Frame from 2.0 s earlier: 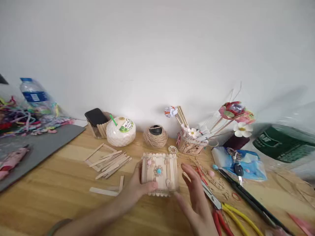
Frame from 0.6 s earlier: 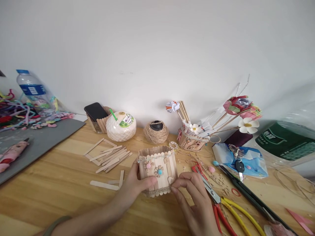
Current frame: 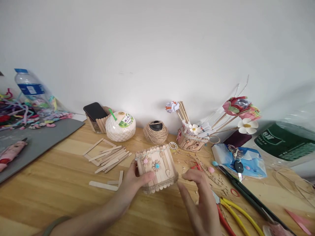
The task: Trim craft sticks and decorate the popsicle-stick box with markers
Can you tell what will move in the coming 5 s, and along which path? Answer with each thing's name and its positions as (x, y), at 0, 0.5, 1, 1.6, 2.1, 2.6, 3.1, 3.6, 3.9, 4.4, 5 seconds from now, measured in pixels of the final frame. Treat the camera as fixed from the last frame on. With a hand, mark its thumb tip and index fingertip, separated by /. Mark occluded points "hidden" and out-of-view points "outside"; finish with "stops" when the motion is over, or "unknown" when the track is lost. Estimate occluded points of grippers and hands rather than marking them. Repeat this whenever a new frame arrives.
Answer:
decorated popsicle-stick box: (157, 169) (160, 176) (158, 171) (158, 179) stops
left hand: (155, 169)/(147, 157) (162, 182)/(151, 159) (152, 168)/(151, 157) (157, 181)/(142, 155) (162, 186)/(138, 153) (162, 187)/(139, 153) (161, 185)/(140, 153) stops
right hand: (182, 182)/(181, 181) (168, 199)/(164, 201) (197, 179)/(194, 192) (170, 187)/(173, 164) (168, 188)/(171, 166) (168, 190)/(172, 167) (168, 188)/(172, 166) (168, 186)/(171, 165) (168, 187)/(171, 165) (166, 186)/(171, 166) (167, 189)/(171, 164)

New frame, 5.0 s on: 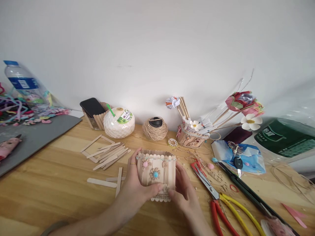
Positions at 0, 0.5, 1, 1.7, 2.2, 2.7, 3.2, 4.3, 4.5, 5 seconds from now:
decorated popsicle-stick box: (157, 175) (154, 169) (154, 167) (154, 167) (154, 167) (154, 169) (157, 170) (161, 158) stops
left hand: (161, 180)/(139, 150) (157, 170)/(138, 147) (153, 164)/(139, 148) (154, 165)/(139, 149) (154, 165)/(139, 149) (154, 169)/(139, 147) (156, 172)/(138, 144) (153, 168)/(145, 139) (155, 168)/(148, 142) (153, 170)/(150, 145)
right hand: (168, 186)/(171, 161) (167, 182)/(168, 159) (169, 179)/(167, 159) (170, 178)/(167, 158) (170, 177)/(167, 158) (171, 179)/(167, 160) (162, 190)/(171, 158) (166, 176)/(173, 151) stops

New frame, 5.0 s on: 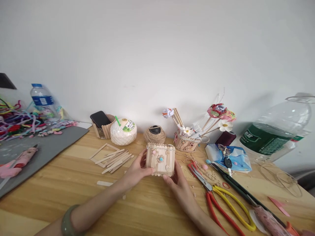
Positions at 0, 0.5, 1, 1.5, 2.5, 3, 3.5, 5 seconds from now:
left hand: (155, 168)/(151, 149) (155, 169)/(151, 149) (154, 168)/(153, 148) (152, 173)/(154, 151) (139, 161)/(145, 148) (139, 159)/(143, 147) (140, 158)/(145, 155) (140, 162)/(142, 164)
right hand: (165, 173)/(171, 155) (165, 174)/(170, 155) (163, 175)/(171, 156) (164, 179)/(168, 160) (191, 159)/(190, 159) (203, 155)/(199, 157) (189, 162)/(187, 161) (170, 184)/(173, 159)

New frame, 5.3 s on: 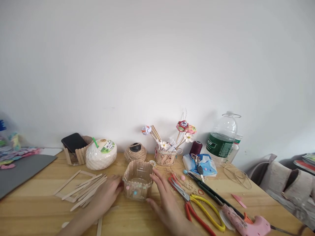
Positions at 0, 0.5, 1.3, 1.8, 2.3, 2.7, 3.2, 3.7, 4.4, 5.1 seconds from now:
left hand: (120, 185)/(123, 188) (123, 185)/(127, 188) (118, 186)/(125, 191) (121, 186)/(126, 190) (124, 185)/(126, 192) (123, 185)/(126, 192) (122, 186)/(126, 190) (124, 187)/(129, 189) (132, 191)/(137, 173) (127, 179)/(125, 165)
right hand: (154, 201)/(149, 176) (155, 195)/(152, 175) (179, 159)/(178, 154) (183, 139)/(182, 140) (186, 139)/(184, 142) (184, 142)/(184, 146) (180, 147)/(176, 149) (146, 204)/(145, 165) (158, 183)/(149, 172) (157, 184)/(151, 172)

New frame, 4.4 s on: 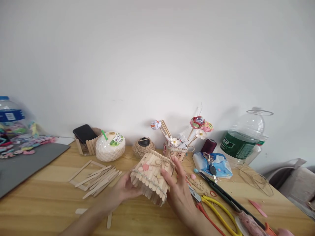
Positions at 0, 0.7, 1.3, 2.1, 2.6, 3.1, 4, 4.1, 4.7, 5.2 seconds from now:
decorated popsicle-stick box: (152, 177) (144, 176) (145, 184) (147, 186) (147, 191) (137, 207) (152, 170) (151, 170) (157, 162) (158, 166)
left hand: (142, 189)/(146, 170) (136, 175)/(134, 161) (133, 180)/(138, 165) (131, 185)/(140, 168) (135, 181)/(139, 169) (136, 182)/(140, 178) (143, 183)/(144, 163) (143, 181)/(140, 162) (136, 168)/(138, 163) (132, 175)/(135, 173)
right hand: (168, 182)/(160, 171) (167, 183)/(161, 171) (161, 184)/(155, 182) (162, 185)/(156, 178) (175, 171)/(172, 176) (163, 190)/(154, 168) (159, 184)/(163, 168) (158, 184)/(161, 169) (165, 174)/(167, 162) (167, 172)/(166, 166)

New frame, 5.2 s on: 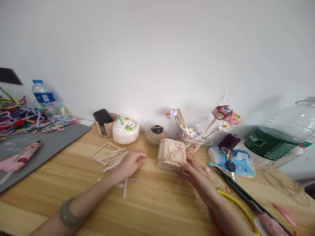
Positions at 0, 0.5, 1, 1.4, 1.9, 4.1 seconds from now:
wooden craft stick: (125, 188) (125, 188) (125, 188) (121, 174) (133, 171) hidden
scissors with red and yellow handles: (220, 198) (220, 198) (220, 198) (220, 198) (220, 198) (255, 210)
left hand: (145, 159)/(148, 158) (148, 163)/(150, 166) (123, 175)/(131, 173) (125, 171)/(124, 173) (133, 165)/(127, 169) (196, 201)/(188, 203)
right hand: (181, 161)/(180, 156) (176, 169)/(178, 155) (175, 171)/(179, 153) (180, 167)/(181, 155) (235, 226)/(212, 203) (236, 220)/(241, 222)

